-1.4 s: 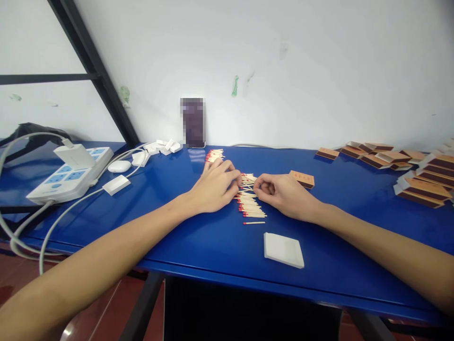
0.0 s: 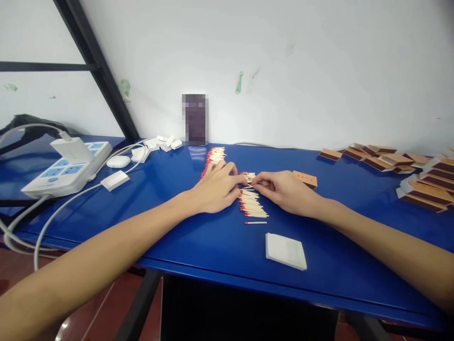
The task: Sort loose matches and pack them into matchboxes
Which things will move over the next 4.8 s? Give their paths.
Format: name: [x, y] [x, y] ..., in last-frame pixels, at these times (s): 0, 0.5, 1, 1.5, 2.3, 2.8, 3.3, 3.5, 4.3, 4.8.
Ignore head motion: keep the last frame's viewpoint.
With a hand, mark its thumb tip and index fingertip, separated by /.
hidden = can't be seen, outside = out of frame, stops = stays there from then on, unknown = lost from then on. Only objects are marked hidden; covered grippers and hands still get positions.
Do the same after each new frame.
right hand: [255, 186]/[253, 191] [254, 189]/[254, 195] [263, 191]/[255, 195] [261, 184]/[264, 190] [258, 180]/[254, 183] [259, 182]/[256, 184] [260, 184]/[259, 187] [260, 185]/[260, 189] [260, 181]/[257, 183] [259, 180]/[259, 184]

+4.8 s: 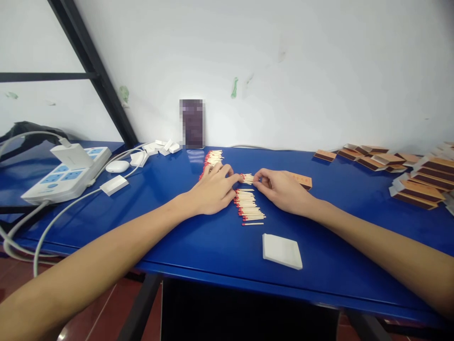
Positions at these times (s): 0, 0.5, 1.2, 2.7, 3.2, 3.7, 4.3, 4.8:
left hand: [232, 188]/[243, 181] [233, 189]/[242, 182] [233, 189]/[243, 183] [236, 189]/[240, 190] [236, 189]/[240, 190] [241, 190]/[241, 190] [246, 203]/[246, 192] [248, 212]/[246, 192]
right hand: [255, 182]/[256, 186] [256, 183]/[256, 185] [255, 184]/[254, 189] [263, 183]/[251, 184] [257, 184]/[245, 182] [253, 204]/[246, 188] [253, 222]/[252, 196] [252, 218]/[249, 196]

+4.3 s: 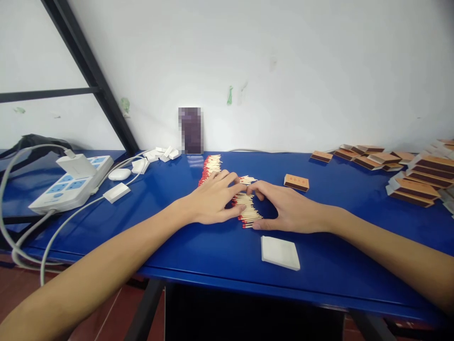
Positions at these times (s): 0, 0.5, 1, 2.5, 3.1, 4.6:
left hand: [245, 207]/[244, 195] [247, 215]/[245, 196] [248, 218]/[247, 196] [247, 213]/[245, 197] [244, 209]/[245, 198] [246, 215]/[252, 192]
right hand: [252, 225]/[250, 200] [250, 222]/[248, 200] [252, 217]/[244, 197] [251, 213]/[244, 196] stops

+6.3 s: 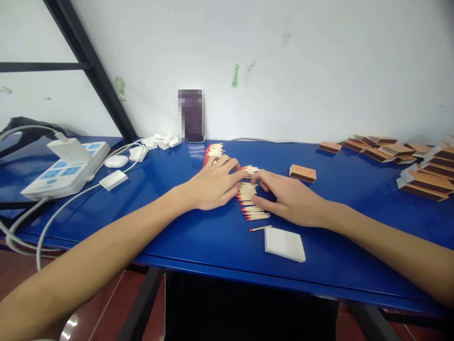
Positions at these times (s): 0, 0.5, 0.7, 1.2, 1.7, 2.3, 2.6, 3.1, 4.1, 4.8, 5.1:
left hand: [240, 184]/[248, 178] [248, 199]/[250, 182] [247, 201]/[252, 182] [241, 193]/[250, 182] [241, 191]/[249, 182] [240, 189]/[248, 182] [240, 189]/[249, 182] [239, 192]/[249, 182] [237, 190]/[248, 183] stops

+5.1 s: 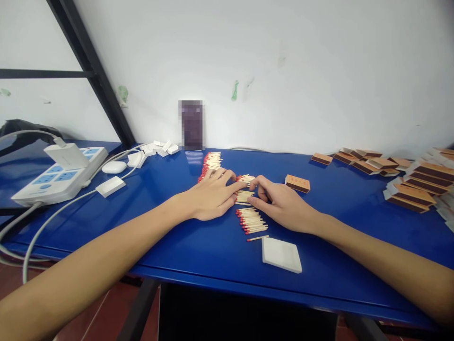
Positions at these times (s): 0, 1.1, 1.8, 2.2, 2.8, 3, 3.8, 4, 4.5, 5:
left hand: [236, 196]/[247, 188] [235, 198]/[247, 190] [235, 197]/[246, 190] [237, 196]/[247, 190] [234, 195]/[246, 188] [235, 193]/[248, 186] [234, 192]/[247, 184] [234, 192]/[246, 183] [233, 190]/[244, 181] [235, 191]/[245, 178]

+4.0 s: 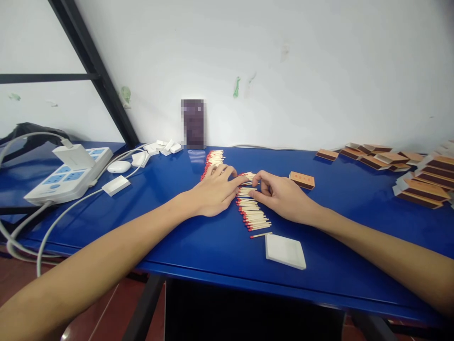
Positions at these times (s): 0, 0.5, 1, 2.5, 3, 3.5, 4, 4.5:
left hand: [237, 189]/[249, 181] [236, 187]/[247, 178] [237, 189]/[248, 176] [236, 188]/[242, 187] [236, 189]/[242, 188] [233, 188]/[240, 185] [233, 189]/[241, 189] [258, 215]/[254, 192]
right hand: [251, 192]/[256, 189] [252, 189]/[257, 189] [250, 190]/[256, 188] [252, 188]/[255, 192] [253, 191]/[256, 193] [253, 187]/[256, 188] [252, 187]/[254, 193] [265, 218]/[251, 196]

